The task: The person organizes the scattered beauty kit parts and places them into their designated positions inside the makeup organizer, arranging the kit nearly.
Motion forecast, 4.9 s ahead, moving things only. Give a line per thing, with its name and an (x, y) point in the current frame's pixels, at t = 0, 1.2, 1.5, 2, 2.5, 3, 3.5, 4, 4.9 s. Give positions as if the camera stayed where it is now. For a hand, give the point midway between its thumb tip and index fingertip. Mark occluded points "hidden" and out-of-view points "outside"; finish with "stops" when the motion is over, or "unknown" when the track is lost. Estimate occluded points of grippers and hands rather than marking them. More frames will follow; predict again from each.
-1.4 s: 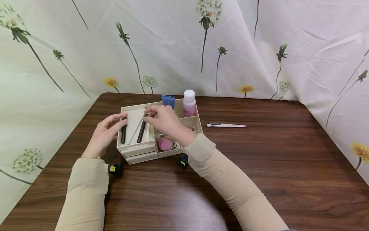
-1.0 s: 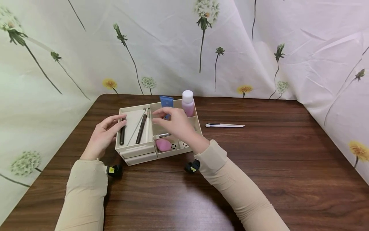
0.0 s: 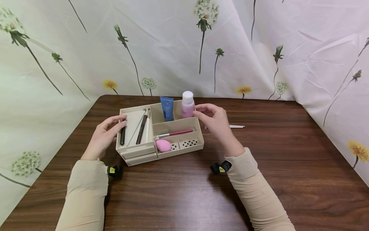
white makeup brush: (232, 127) (232, 127) (232, 127) (232, 127) (221, 126) (219, 129) (220, 131) (217, 133) (222, 130)
right hand: (187, 110) (204, 114) (207, 118) (211, 122) (212, 123) (212, 126) (213, 129) (210, 133) (208, 124)

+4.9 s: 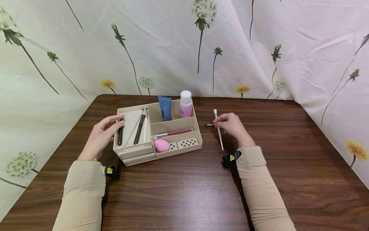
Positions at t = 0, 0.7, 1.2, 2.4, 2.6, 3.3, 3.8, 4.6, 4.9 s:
white makeup brush: (219, 130) (214, 123) (206, 121) (178, 125) (172, 124) (154, 118) (144, 119) (130, 128) (129, 127)
right hand: (207, 124) (205, 115) (198, 112) (170, 117) (164, 117) (147, 110) (137, 110) (130, 117) (131, 116)

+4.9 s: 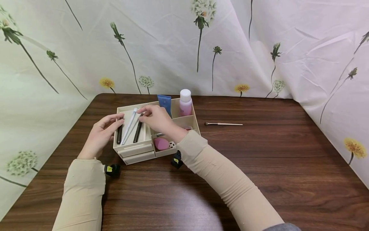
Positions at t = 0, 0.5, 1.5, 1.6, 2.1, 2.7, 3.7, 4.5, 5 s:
right hand: (131, 115) (134, 112) (155, 110) (158, 110) (176, 108) (189, 105) (206, 103) (211, 107) (213, 111)

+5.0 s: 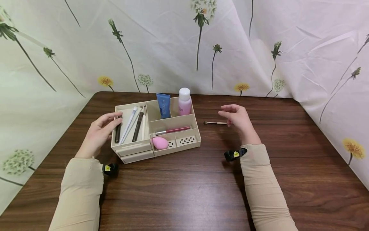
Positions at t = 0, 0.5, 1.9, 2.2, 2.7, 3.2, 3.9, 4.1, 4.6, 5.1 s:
beige makeup brush with brown bristles: (223, 123) (223, 123) (221, 126) (221, 127) (222, 123) (221, 119) (224, 121) (223, 121) (223, 114) (220, 111)
right hand: (213, 110) (214, 116) (213, 124) (212, 125) (213, 123) (212, 119) (211, 115) (212, 112) (215, 104) (212, 102)

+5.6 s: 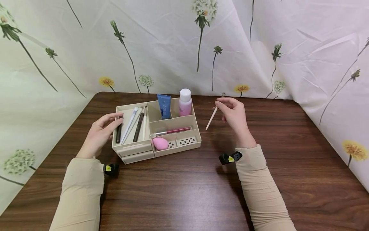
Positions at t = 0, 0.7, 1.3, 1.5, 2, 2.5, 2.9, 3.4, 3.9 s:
beige makeup brush with brown bristles: (215, 111) (203, 112) (179, 113) (171, 113) (154, 115) (142, 119) (136, 121) (135, 123) (134, 126)
right hand: (208, 101) (196, 101) (172, 102) (164, 103) (146, 105) (134, 108) (128, 110) (126, 114) (128, 114)

